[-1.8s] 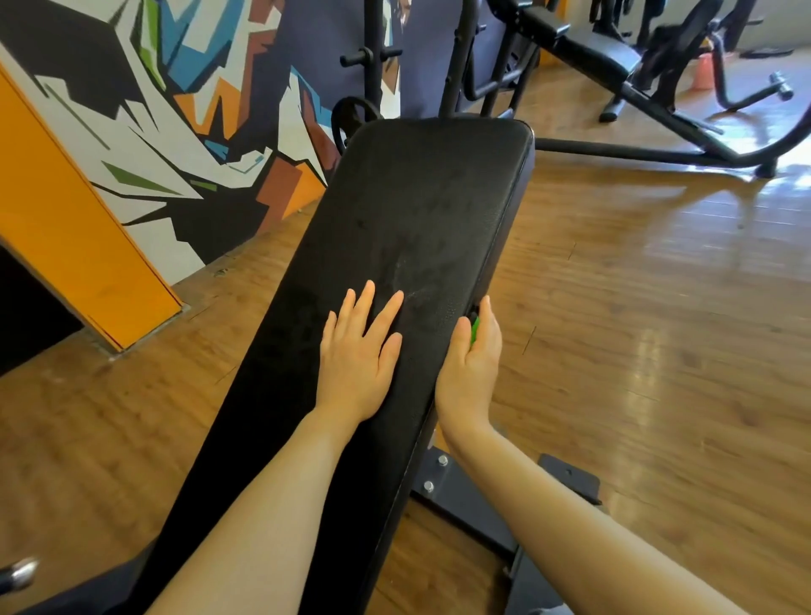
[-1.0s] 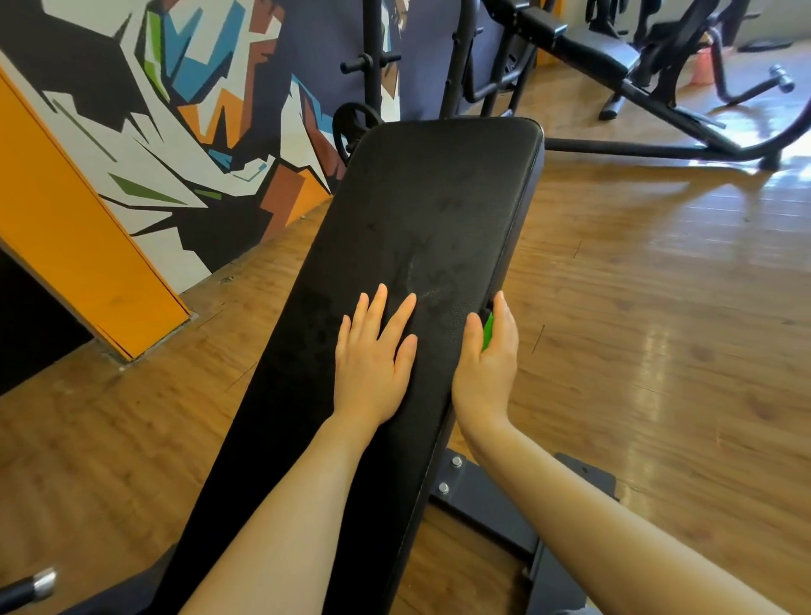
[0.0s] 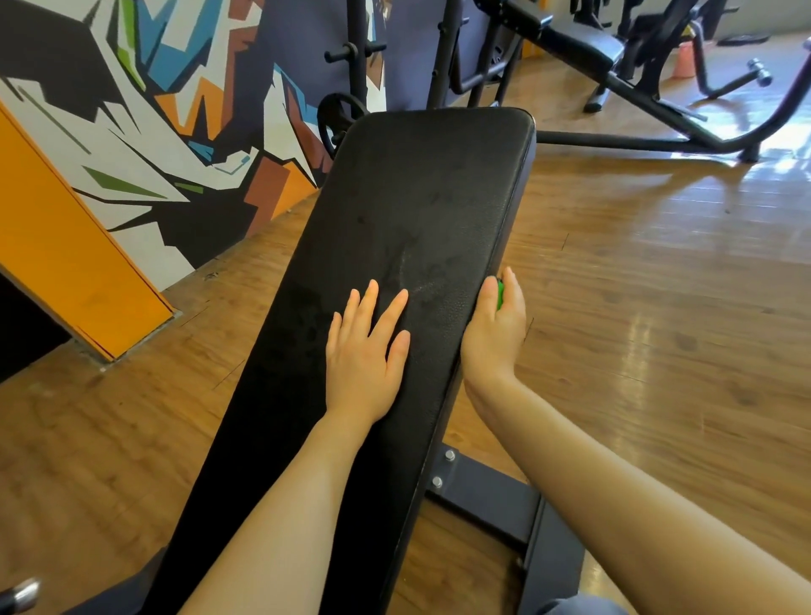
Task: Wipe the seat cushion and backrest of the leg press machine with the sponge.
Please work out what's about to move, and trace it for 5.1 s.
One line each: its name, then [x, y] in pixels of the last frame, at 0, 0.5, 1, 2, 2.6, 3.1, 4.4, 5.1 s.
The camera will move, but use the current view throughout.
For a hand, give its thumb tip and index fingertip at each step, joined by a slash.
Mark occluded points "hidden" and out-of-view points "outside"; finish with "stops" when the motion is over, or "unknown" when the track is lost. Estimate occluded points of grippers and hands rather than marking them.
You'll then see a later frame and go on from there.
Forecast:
green and black sponge: [499, 293] [471, 356] [484, 345] [478, 340] [456, 424] [430, 485] [404, 583] outside
left hand: [402, 329]/[397, 290] [404, 328]/[398, 288] [391, 334]/[391, 296] [385, 391]/[383, 342] [386, 389]/[383, 341] [368, 460]/[368, 411] [345, 524]/[345, 471] [341, 544]/[344, 490]
right hand: [493, 282]/[507, 268] [456, 347]/[484, 319] [474, 332]/[487, 308] [477, 340]/[485, 314] [447, 412]/[469, 378] [416, 472]/[444, 432] [391, 564]/[420, 519] outside/[399, 584]

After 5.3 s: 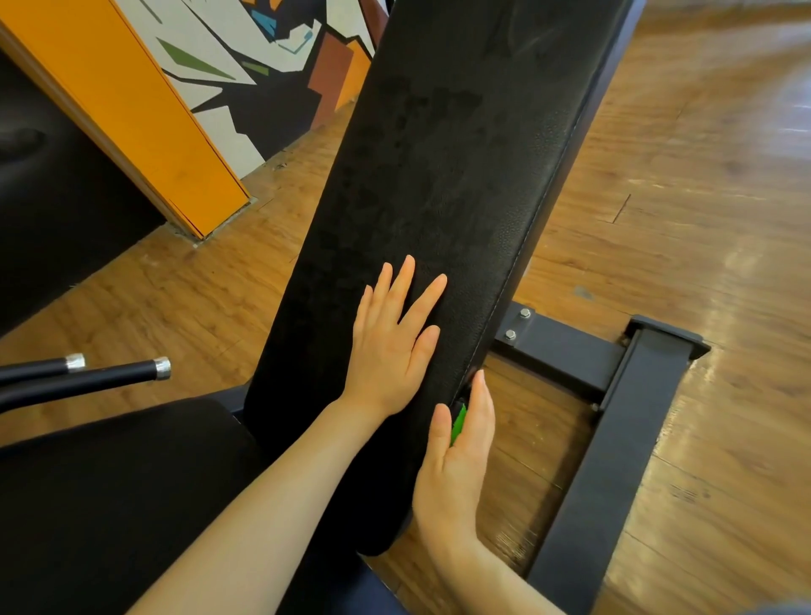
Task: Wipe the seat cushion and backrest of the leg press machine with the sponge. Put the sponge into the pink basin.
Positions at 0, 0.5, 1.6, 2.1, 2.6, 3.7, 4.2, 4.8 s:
green and black sponge: [457, 421] [465, 413] [429, 486] [473, 396] [529, 276] outside hidden hidden
left hand: [431, 318]/[434, 272] [412, 362]/[415, 313] [411, 365]/[416, 315] [407, 356]/[412, 312] [453, 219]/[460, 177] outside unknown
right hand: [440, 404]/[479, 369] [447, 399]/[486, 363] [391, 470]/[454, 422] [441, 375]/[489, 342] [508, 253]/[543, 217] outside unknown

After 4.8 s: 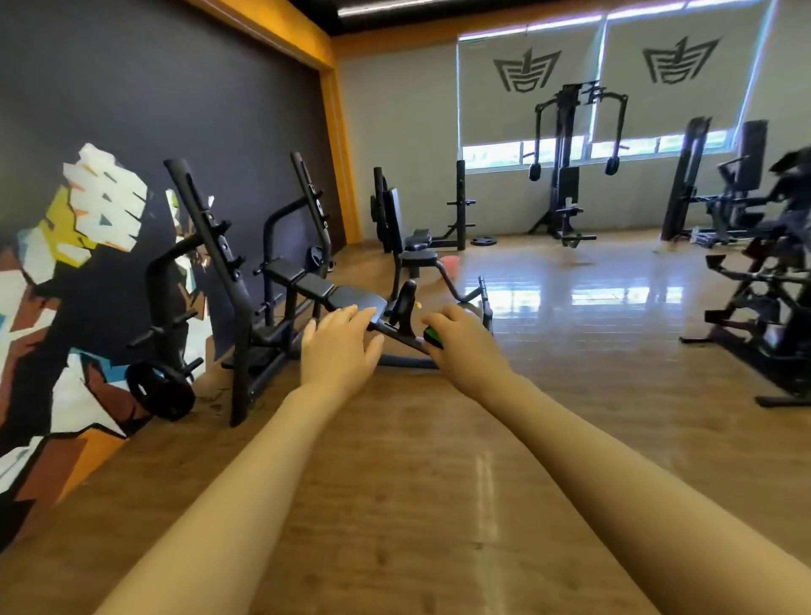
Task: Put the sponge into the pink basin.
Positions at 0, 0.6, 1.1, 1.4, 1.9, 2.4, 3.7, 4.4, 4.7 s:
green and black sponge: [432, 336] [535, 262] [584, 226] [586, 215] [572, 206] [559, 200] [510, 190] [490, 192] [479, 195]
left hand: [377, 334]/[371, 305] [504, 251]/[501, 239] [559, 229]/[556, 221] [562, 210]/[560, 204] [556, 204]/[554, 199] [548, 199]/[547, 196] [503, 189]/[500, 187] [486, 194]/[482, 192] [475, 196]/[471, 195]
right hand: [426, 343]/[424, 320] [535, 263]/[532, 254] [585, 227]/[582, 220] [587, 214]/[584, 208] [573, 213]/[571, 205] [558, 204]/[557, 198] [510, 190]/[508, 188] [491, 192]/[489, 192] [479, 194]/[477, 194]

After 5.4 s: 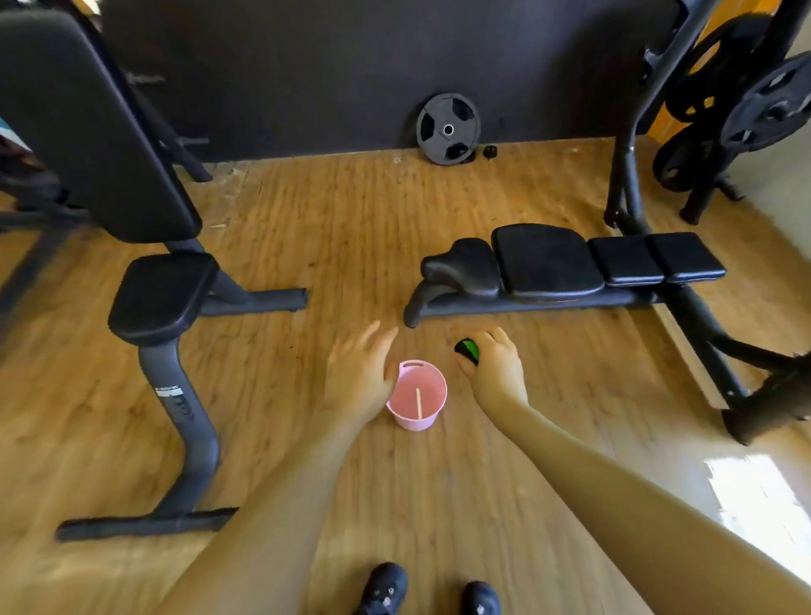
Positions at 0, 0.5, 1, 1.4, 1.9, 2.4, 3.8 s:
green and black sponge: [468, 350] [449, 372] [427, 390] [414, 409] [414, 422] stops
left hand: [390, 365]/[390, 325] [405, 383]/[401, 357] [400, 402]/[397, 386] [397, 411]/[395, 397] [402, 412]/[400, 399] [401, 418]/[401, 406] [397, 423]/[398, 410]
right hand: [461, 351]/[466, 346] [446, 374]/[446, 361] [423, 390]/[425, 379] [410, 411]/[413, 402] [407, 421]/[413, 416] [414, 417]/[415, 415] [408, 419]/[414, 410]

